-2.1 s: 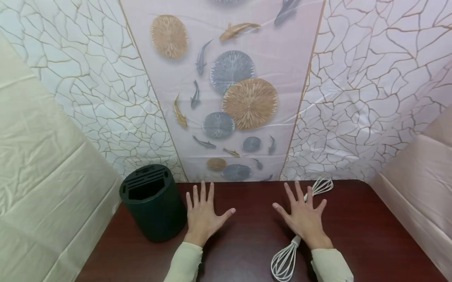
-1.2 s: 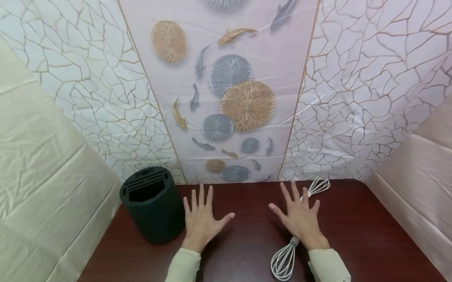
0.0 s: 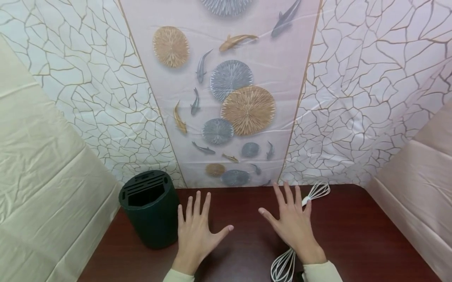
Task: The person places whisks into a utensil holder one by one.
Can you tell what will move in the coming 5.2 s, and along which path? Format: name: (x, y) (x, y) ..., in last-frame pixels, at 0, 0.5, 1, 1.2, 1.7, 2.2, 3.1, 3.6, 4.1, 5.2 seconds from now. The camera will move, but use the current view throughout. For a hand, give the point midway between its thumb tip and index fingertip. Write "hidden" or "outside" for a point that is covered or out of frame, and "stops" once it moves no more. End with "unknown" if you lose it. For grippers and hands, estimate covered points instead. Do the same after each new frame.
dark green utensil holder: (150, 210) (150, 210) (150, 210) (150, 210) (150, 210) (150, 210) (153, 210) (153, 209) (153, 209) (160, 212)
left hand: (225, 207) (216, 209) (203, 213) (193, 213) (165, 214) (145, 212) (133, 201) (132, 197) (133, 196) (142, 197)
right hand: (270, 194) (259, 192) (237, 192) (226, 191) (202, 191) (183, 193) (170, 187) (164, 186) unknown

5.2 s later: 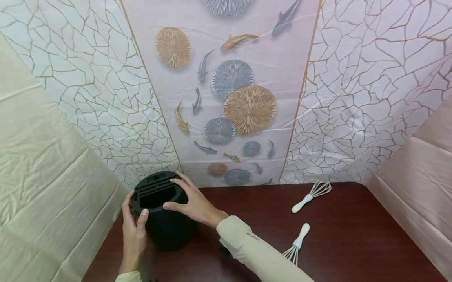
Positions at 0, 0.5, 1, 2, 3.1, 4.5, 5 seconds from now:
dark green utensil holder: (163, 211) (170, 211) (181, 212) (197, 213) (218, 210) (237, 207) (243, 206)
left hand: (145, 197) (153, 196) (163, 197) (182, 197) (204, 193) (225, 189) (231, 187)

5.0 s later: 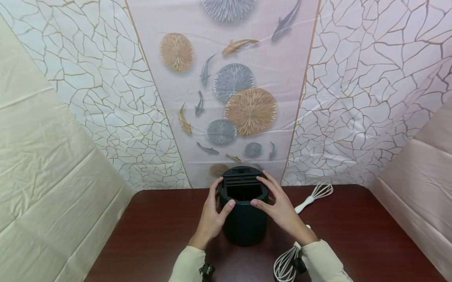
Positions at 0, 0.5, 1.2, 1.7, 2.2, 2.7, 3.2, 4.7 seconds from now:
left hand: (233, 187) (238, 186) (238, 183) (244, 185) (244, 185) unknown
right hand: (258, 187) (264, 187) (265, 186) (265, 187) (268, 185) (290, 186) (299, 217) (299, 245)

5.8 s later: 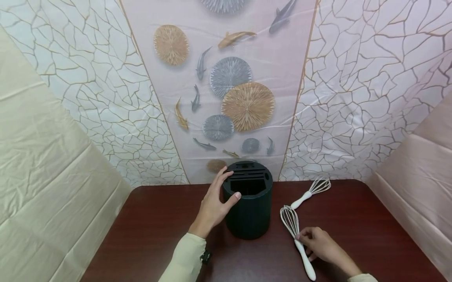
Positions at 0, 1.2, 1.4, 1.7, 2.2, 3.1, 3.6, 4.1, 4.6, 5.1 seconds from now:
white whisk: (297, 240) (297, 240) (297, 239) (297, 236) (295, 231) (298, 220) (296, 213) (296, 207) (296, 202) (294, 196)
right hand: (299, 236) (298, 235) (298, 235) (299, 230) (297, 224) (302, 211) (302, 203) (302, 195) (301, 192) (299, 186)

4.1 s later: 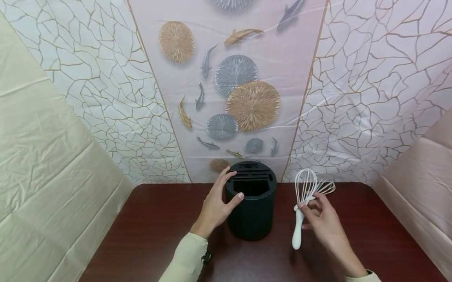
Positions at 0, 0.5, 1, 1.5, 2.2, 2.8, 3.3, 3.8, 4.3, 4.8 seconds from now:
white whisk: (300, 209) (301, 204) (299, 199) (296, 194) (290, 183) (284, 172) (276, 165) (273, 160) (264, 159) (256, 162)
right hand: (307, 197) (306, 194) (304, 188) (302, 181) (295, 170) (290, 160) (283, 153) (282, 149) (272, 150) (263, 152)

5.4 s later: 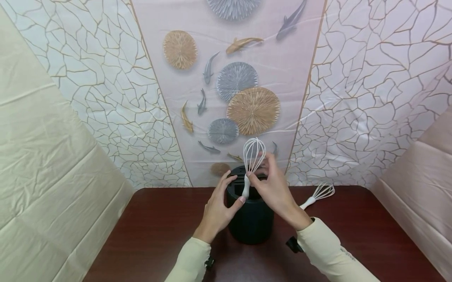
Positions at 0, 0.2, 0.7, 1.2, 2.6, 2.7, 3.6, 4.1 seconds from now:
white whisk: (249, 175) (247, 178) (245, 184) (245, 189) (245, 195) stops
right hand: (255, 163) (254, 166) (249, 173) (249, 175) (246, 181) (247, 180) (272, 177) (271, 186)

